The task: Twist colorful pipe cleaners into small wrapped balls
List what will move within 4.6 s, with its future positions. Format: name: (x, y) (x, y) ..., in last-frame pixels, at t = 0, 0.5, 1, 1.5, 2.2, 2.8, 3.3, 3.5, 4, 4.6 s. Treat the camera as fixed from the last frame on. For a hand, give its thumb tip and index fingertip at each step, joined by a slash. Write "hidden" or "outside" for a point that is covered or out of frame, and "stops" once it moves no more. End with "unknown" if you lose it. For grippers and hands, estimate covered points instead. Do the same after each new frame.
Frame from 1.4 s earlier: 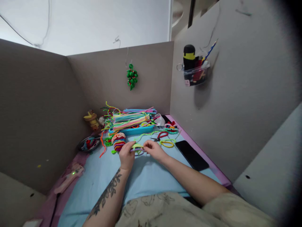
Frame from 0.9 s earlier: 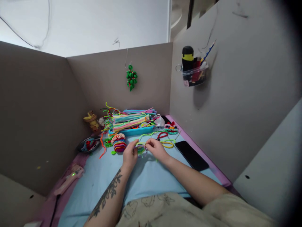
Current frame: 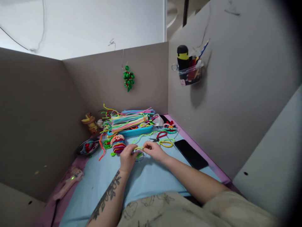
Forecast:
pastel green, blue and purple pipe cleaner ball: (139, 154) (139, 156) (140, 156) (140, 157) (141, 157) (138, 154) (142, 153) (144, 153) (145, 154) (145, 156)
right hand: (144, 150)/(144, 150) (144, 152)/(143, 153) (144, 152)/(140, 150) (144, 152)/(140, 150) (144, 149)/(141, 150) (141, 156)/(138, 146) (145, 149)/(141, 145) (148, 148)/(143, 145) (149, 147)/(145, 146) (145, 149)/(140, 145)

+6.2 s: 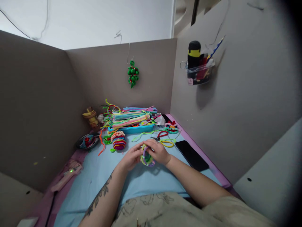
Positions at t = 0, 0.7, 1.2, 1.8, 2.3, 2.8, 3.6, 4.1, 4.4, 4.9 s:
pastel green, blue and purple pipe cleaner ball: (147, 157) (146, 156) (146, 158) (146, 158) (147, 160) (142, 146) (144, 146) (141, 143) (139, 143) (137, 144)
left hand: (144, 151)/(147, 142) (143, 149)/(146, 141) (142, 148)/(145, 141) (143, 149)/(145, 142) (145, 152)/(147, 142) (139, 144)/(138, 139) (140, 144)/(139, 140) (139, 144)/(137, 139) (139, 145)/(138, 140) (136, 142)/(134, 138)
right hand: (148, 149)/(143, 143) (146, 148)/(141, 143) (145, 152)/(141, 147) (145, 151)/(142, 148) (143, 153)/(143, 152) (144, 151)/(142, 144) (140, 156)/(141, 142) (142, 150)/(139, 149) (143, 151)/(138, 152) (146, 145)/(144, 146)

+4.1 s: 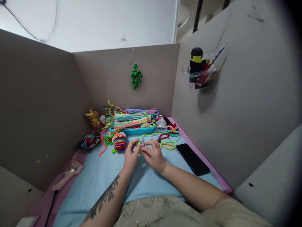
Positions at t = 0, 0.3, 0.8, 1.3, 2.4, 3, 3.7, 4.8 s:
pastel green, blue and purple pipe cleaner ball: (143, 144) (141, 145) (138, 146) (145, 149) (145, 147) (145, 148) (145, 147) (144, 152)
left hand: (140, 146)/(139, 140) (141, 146)/(140, 142) (138, 144)/(136, 139) (143, 147)/(141, 143) (143, 147)/(142, 140) (144, 149)/(146, 142) (145, 149)/(145, 145) (142, 147)/(141, 148)
right hand: (143, 151)/(141, 150) (144, 152)/(140, 153) (147, 147)/(145, 147) (143, 147)/(144, 147) (140, 153)/(143, 148) (141, 155)/(146, 153) (142, 153)/(148, 154) (142, 151)/(145, 151)

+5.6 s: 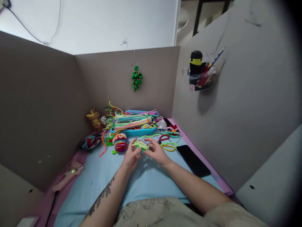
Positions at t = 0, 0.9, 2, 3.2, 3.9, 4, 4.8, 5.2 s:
pastel green, blue and purple pipe cleaner ball: (142, 145) (149, 157) (147, 154) (149, 154) (147, 151) (147, 151) (148, 155) (148, 152)
left hand: (140, 147)/(136, 139) (145, 152)/(146, 151) (142, 149)/(143, 150) (146, 149)/(145, 153) (143, 150)/(142, 152) (141, 149)/(141, 151) (141, 149)/(142, 151) (142, 147)/(141, 142)
right hand: (144, 152)/(145, 140) (146, 150)/(149, 153) (145, 152)/(147, 154) (145, 148)/(148, 151) stops

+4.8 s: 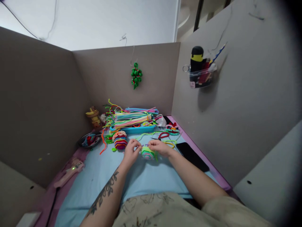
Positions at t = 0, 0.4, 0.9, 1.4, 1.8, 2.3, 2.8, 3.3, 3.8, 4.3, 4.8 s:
pastel green, blue and purple pipe cleaner ball: (148, 152) (148, 149) (140, 144) (143, 147) (145, 147) (144, 147) (141, 144) (142, 146) stops
left hand: (141, 146)/(141, 148) (142, 144)/(140, 140) (144, 145)/(139, 137) (148, 152)/(143, 140) (147, 154)/(144, 140) (147, 151)/(143, 140) (144, 145)/(140, 140) (145, 147)/(141, 140) stops
right hand: (148, 147)/(151, 149) (147, 146)/(150, 148) (145, 145)/(145, 144) (147, 145)/(148, 140) (147, 147)/(148, 141) (146, 144)/(146, 146) (147, 145)/(145, 142) (145, 148)/(146, 150) (143, 156)/(143, 150) (143, 149)/(144, 150) (145, 145)/(146, 150)

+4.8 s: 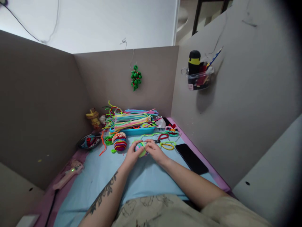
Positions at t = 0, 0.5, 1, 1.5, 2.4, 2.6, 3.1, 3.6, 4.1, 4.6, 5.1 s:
pastel green, blue and purple pipe cleaner ball: (141, 149) (140, 147) (141, 148) (142, 148) (142, 141) (143, 142) (141, 144) (142, 144) (142, 142) (145, 144) (145, 146)
left hand: (144, 147)/(142, 142) (141, 145)/(139, 139) (143, 149)/(141, 141) (141, 146)/(139, 138) (139, 144)/(135, 139) (141, 146)/(135, 139) (144, 149)/(137, 139) (145, 150)/(138, 139) (138, 147)/(136, 138) (139, 145)/(140, 138) (143, 148)/(143, 141)
right hand: (145, 146)/(145, 151) (145, 145)/(145, 146) (144, 147)/(144, 148) (145, 145)/(145, 147) (147, 144)/(148, 139) (146, 148)/(145, 142) (147, 149)/(144, 147) (147, 150)/(144, 146) (149, 142)/(148, 137) stops

